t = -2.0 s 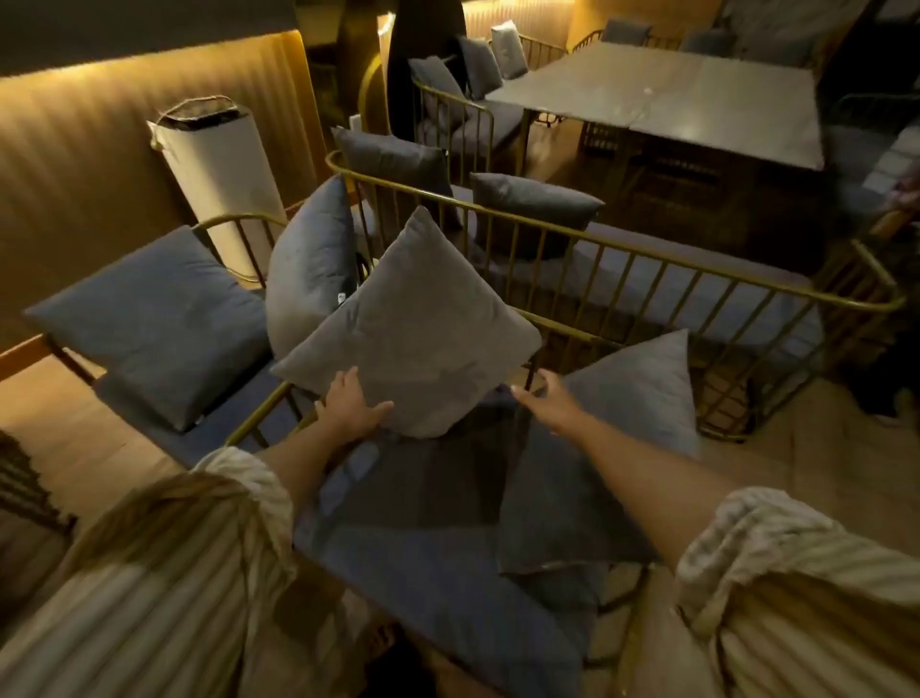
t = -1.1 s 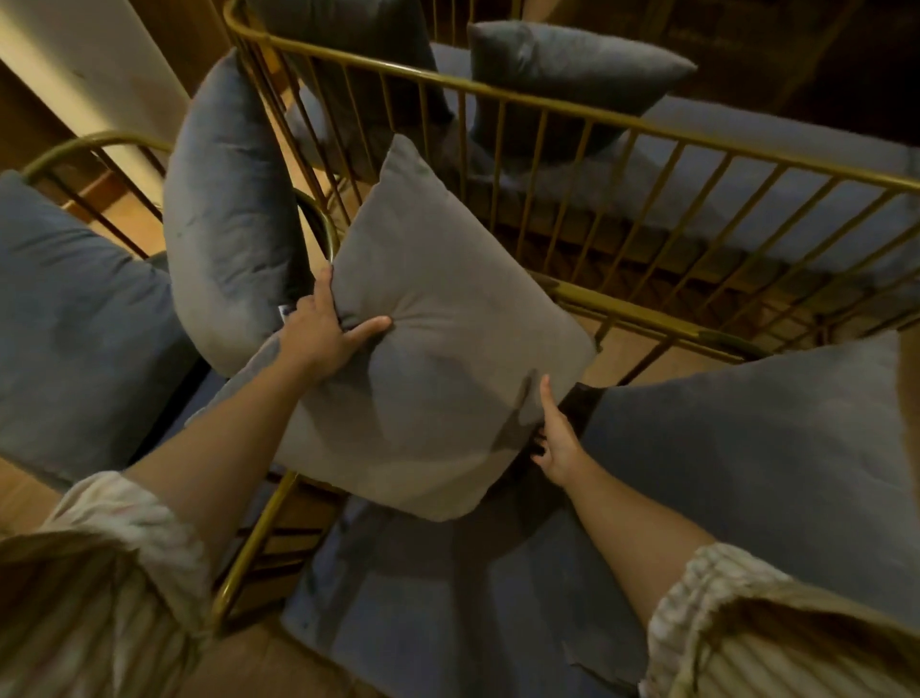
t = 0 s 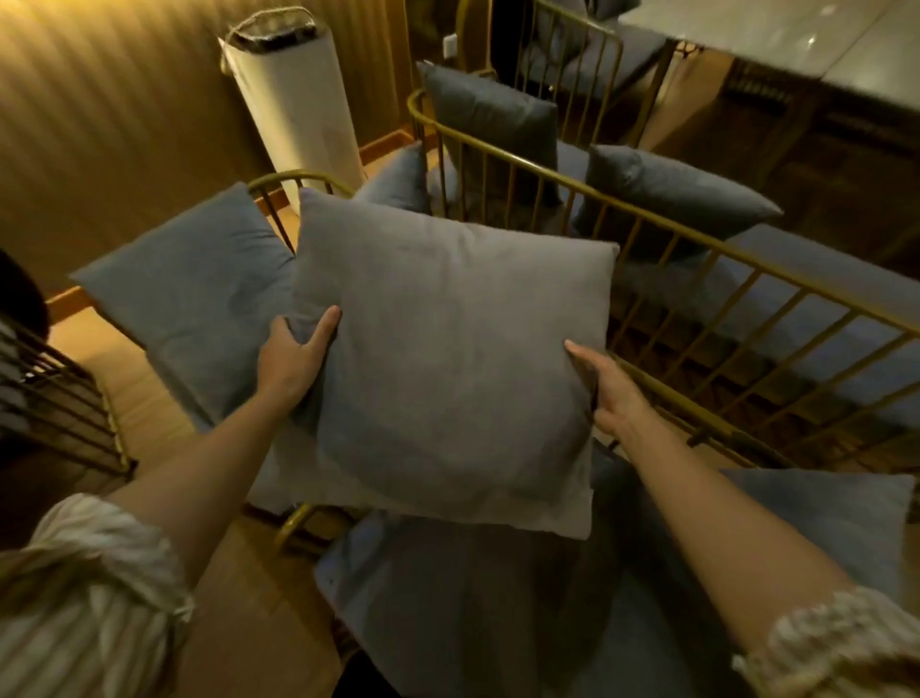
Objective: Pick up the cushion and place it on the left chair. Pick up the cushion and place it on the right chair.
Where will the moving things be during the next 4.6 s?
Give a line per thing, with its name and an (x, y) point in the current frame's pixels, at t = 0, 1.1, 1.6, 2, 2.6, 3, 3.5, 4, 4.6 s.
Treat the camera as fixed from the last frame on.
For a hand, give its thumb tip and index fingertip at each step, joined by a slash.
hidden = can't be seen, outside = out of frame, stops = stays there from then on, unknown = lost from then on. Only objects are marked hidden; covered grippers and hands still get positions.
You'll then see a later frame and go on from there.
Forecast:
light grey square cushion: (448, 360) (324, 311) (300, 329) stops
grey square cushion: (791, 554) (791, 554) (791, 554) (791, 554) (715, 603) (712, 596) (655, 576) (506, 600) (501, 611)
left hand: (334, 309)/(305, 328) (275, 310)/(224, 263) (379, 342)/(369, 301) (488, 509)/(481, 462) (571, 573)/(553, 586) (565, 539)/(567, 564) (550, 505)/(560, 530) (440, 504)/(428, 512) (431, 592)/(395, 544)
right hand: (559, 346)/(565, 341) (309, 260)/(339, 234) (448, 386)/(484, 367) (708, 638)/(774, 651) (790, 681)/outside (806, 687)/outside (753, 681)/outside outside outside

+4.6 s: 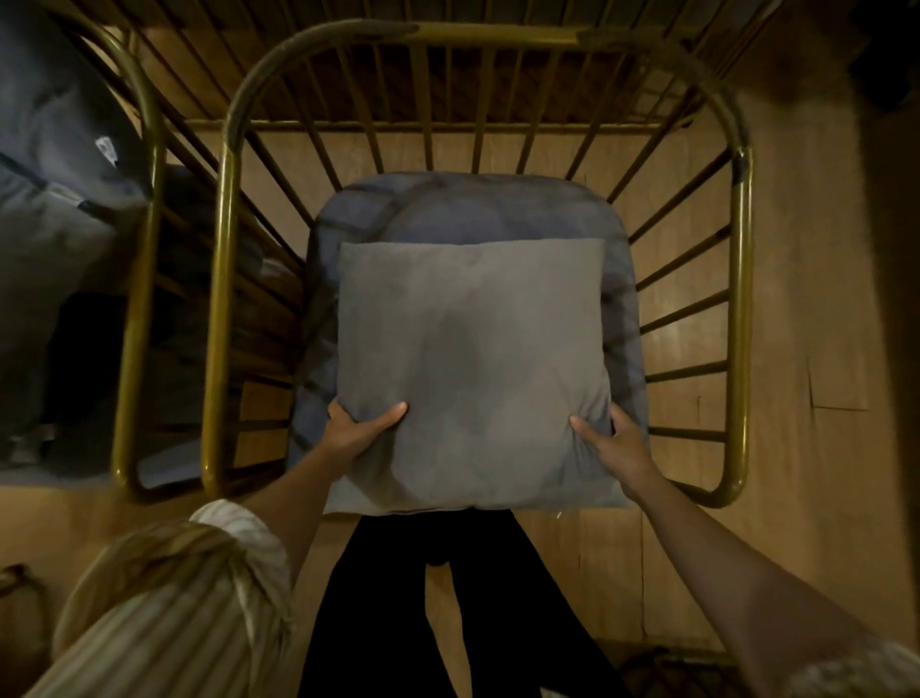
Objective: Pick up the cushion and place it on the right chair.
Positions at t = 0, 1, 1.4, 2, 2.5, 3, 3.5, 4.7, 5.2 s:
light grey square cushion: (36, 295) (36, 295) (36, 295) (48, 251) (45, 219) outside outside (484, 102) (484, 102)
left hand: (404, 403)/(342, 400) (113, 356)/(58, 343) outside outside outside outside outside (270, 79)/(262, 86) outside
right hand: (573, 418)/(586, 402) (375, 255)/(417, 223) outside/(41, 133) outside outside outside outside (571, 124)/(585, 140) (181, 135)/(235, 153)

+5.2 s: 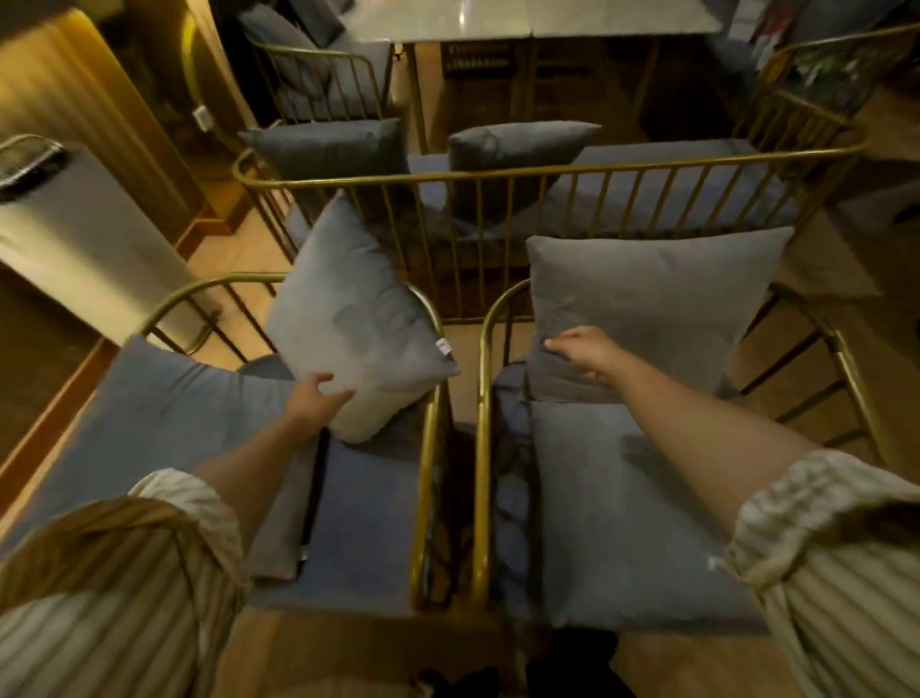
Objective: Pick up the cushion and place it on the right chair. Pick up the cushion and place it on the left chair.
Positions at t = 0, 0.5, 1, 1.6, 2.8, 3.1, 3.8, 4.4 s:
grey cushion with white tag: (352, 319) (352, 319) (353, 323) (369, 326) (392, 350) (479, 388) (647, 481) (657, 479)
left hand: (355, 386)/(330, 377) (230, 441)/(209, 434) (272, 417)/(259, 414) (270, 345)/(288, 364) (260, 288)/(292, 320) (372, 314)/(378, 333) (618, 446)/(542, 412) (502, 451)/(466, 433)
right hand: (551, 341)/(558, 348) (407, 351)/(427, 340) (384, 326)/(406, 310) (337, 318)/(400, 282) (402, 297)/(470, 301) (534, 338)/(586, 362) (740, 448)/(786, 432) (650, 433)/(702, 407)

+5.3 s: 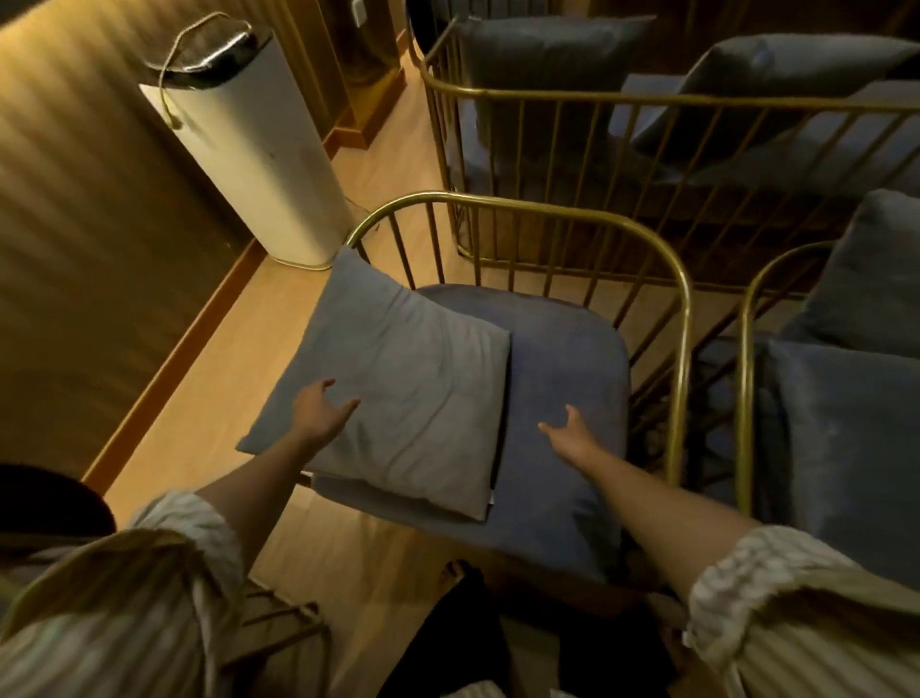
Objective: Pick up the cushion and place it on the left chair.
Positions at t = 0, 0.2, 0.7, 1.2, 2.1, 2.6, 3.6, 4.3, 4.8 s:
grey cushion with white tag: (855, 446) (855, 446) (855, 446) (855, 446) (855, 446) (855, 446) outside (776, 315) (541, 229)
blue-grey square cushion: (395, 386) (395, 386) (398, 389) (469, 406) (478, 427) stops
left hand: (361, 397)/(329, 382) (338, 370)/(310, 353) (350, 347)/(313, 335) (382, 351)/(375, 356) (402, 406)/(371, 410) (531, 411)/(480, 381) (905, 423)/(830, 440) (718, 218)/(672, 257) (461, 127)/(427, 165)
right hand: (541, 427)/(570, 407) (496, 429)/(518, 427) (480, 382)/(478, 408) (544, 406)/(550, 424) (559, 441)/(576, 455) (666, 440)/(678, 436) outside outside (674, 170)/(681, 198)

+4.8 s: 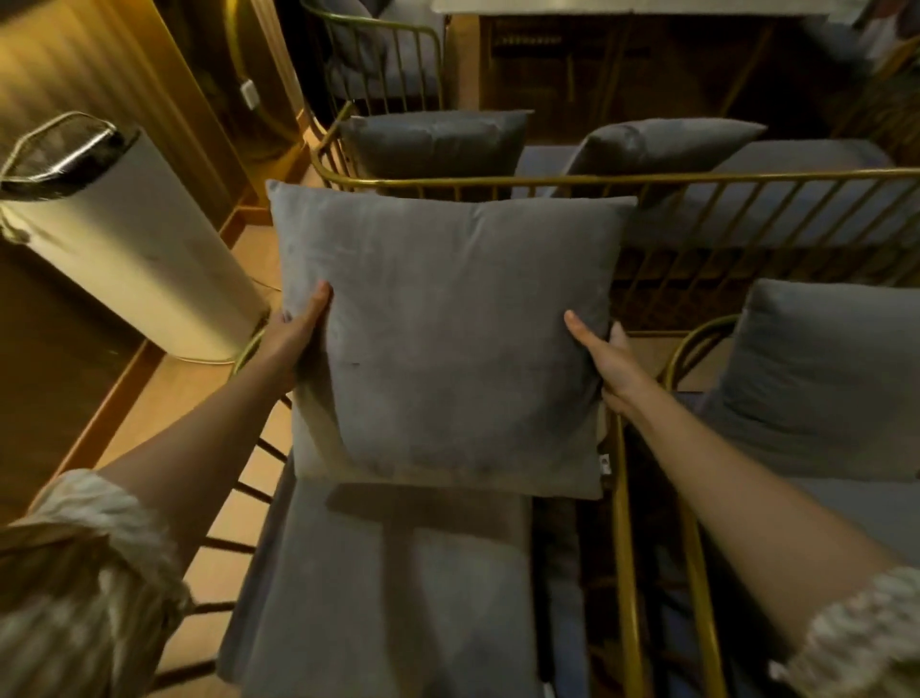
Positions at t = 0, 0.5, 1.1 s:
grey cushion with white tag: (448, 343) (418, 331) (416, 351)
left hand: (330, 272)/(306, 299) (329, 305)/(318, 304) (331, 327)/(304, 352)
right hand: (569, 305)/(585, 308) (506, 311)/(523, 323) (496, 343)/(519, 347)

